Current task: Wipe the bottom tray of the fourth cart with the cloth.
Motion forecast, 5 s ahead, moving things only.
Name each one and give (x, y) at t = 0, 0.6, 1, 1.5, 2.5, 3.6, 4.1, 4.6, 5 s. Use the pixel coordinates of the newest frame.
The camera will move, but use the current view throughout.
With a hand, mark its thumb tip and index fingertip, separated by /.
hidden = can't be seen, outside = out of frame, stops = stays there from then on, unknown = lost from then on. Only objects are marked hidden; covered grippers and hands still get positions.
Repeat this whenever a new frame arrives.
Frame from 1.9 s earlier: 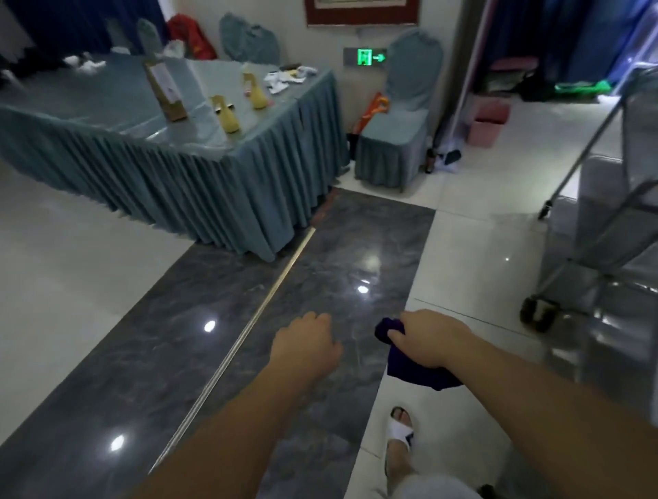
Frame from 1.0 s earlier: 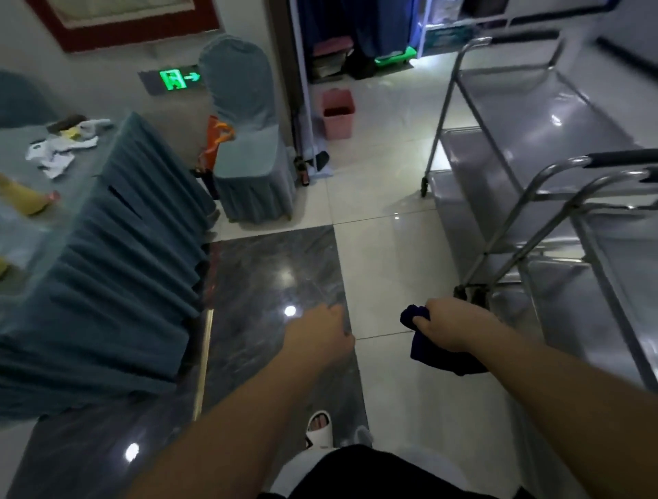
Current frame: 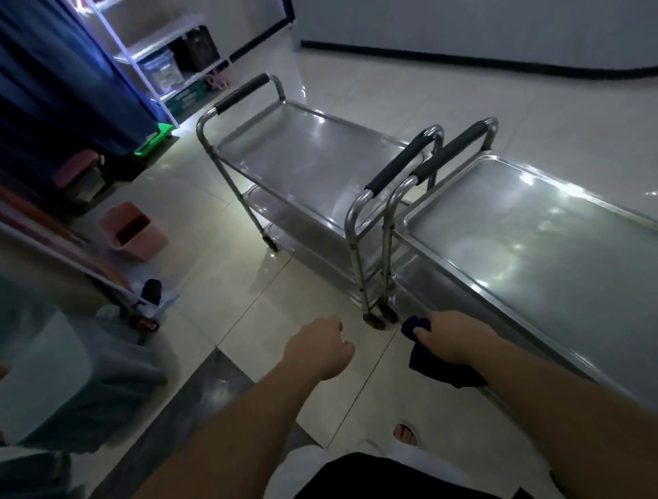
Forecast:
dark purple cloth: (437, 359) (421, 327) (429, 339) (436, 366) (421, 335) (409, 300) (471, 340) (433, 295) (406, 313)
left hand: (349, 339)/(338, 325) (368, 273)/(366, 270) (374, 282)/(377, 274) (389, 329)/(388, 320) (393, 318)/(390, 317) (389, 285)/(386, 283) stops
right hand: (416, 326)/(429, 329) (423, 293)/(433, 306) (433, 305)/(442, 315) (438, 339)/(443, 354) (422, 318)/(425, 326) (397, 291)/(402, 283) (470, 327)/(482, 327) (424, 284)/(431, 277) (396, 306)/(399, 296)

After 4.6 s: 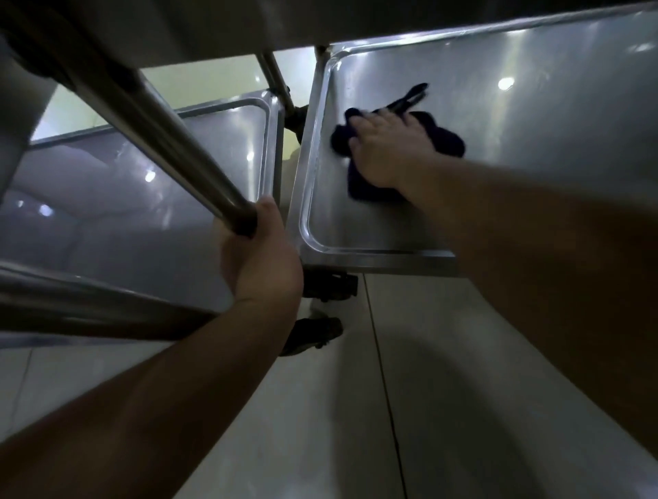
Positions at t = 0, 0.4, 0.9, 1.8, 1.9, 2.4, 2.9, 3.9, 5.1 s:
dark purple cloth: (393, 150) (371, 241) (578, 232) (578, 231) (605, 234) (621, 228) outside outside outside
left hand: (258, 199)/(256, 210) (260, 192)/(249, 204) (283, 237)/(277, 243) (465, 204)/(447, 186) (468, 207)/(445, 187) (477, 206)/(447, 188) (478, 206)/(445, 188) (467, 208)/(443, 185) (479, 207)/(451, 178)
right hand: (354, 137)/(356, 116) (330, 245)/(318, 215) (524, 219)/(519, 180) (535, 222)/(523, 181) (558, 224)/(542, 182) (577, 220)/(557, 178) outside outside outside

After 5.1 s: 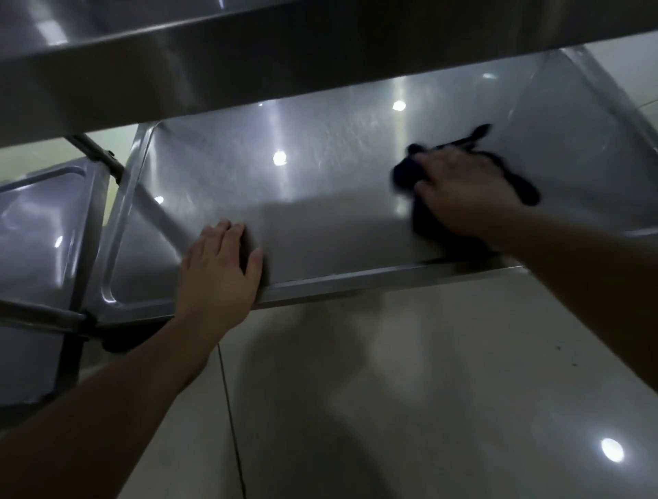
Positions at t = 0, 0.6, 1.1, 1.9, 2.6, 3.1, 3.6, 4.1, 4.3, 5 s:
dark purple cloth: (461, 198) (452, 200) (573, 163) (601, 146) (518, 196) (575, 225) (400, 258) (398, 275) (404, 264) (317, 285)
left hand: (257, 249)/(238, 225) (333, 231)/(313, 212) (346, 234)/(317, 209) (339, 232)/(317, 210) (334, 234)/(315, 212) (334, 236)/(313, 218) (315, 229)/(311, 216) (261, 253)/(264, 237) (217, 281)/(214, 263) (176, 313)/(172, 285)
right hand: (419, 182)/(418, 156) (413, 192)/(406, 165) (533, 142)/(542, 123) (565, 128)/(578, 113) (482, 181)/(484, 152) (538, 199)/(578, 182) (355, 259)/(356, 231) (349, 283)/(354, 261) (354, 255)/(362, 223) (274, 310)/(268, 277)

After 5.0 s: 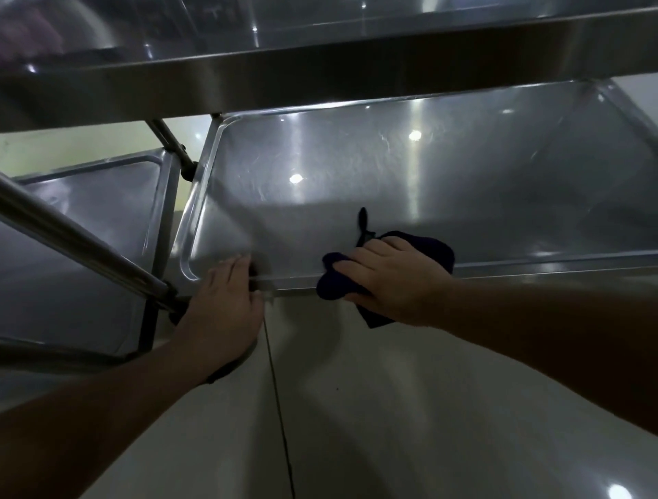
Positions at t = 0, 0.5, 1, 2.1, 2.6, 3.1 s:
dark purple cloth: (387, 274) (478, 289) outside hidden hidden hidden
left hand: (255, 289)/(247, 265) (304, 305)/(300, 275) outside unknown
right hand: (347, 293)/(339, 264) (425, 293)/(433, 271) (464, 445)/(463, 468) unknown

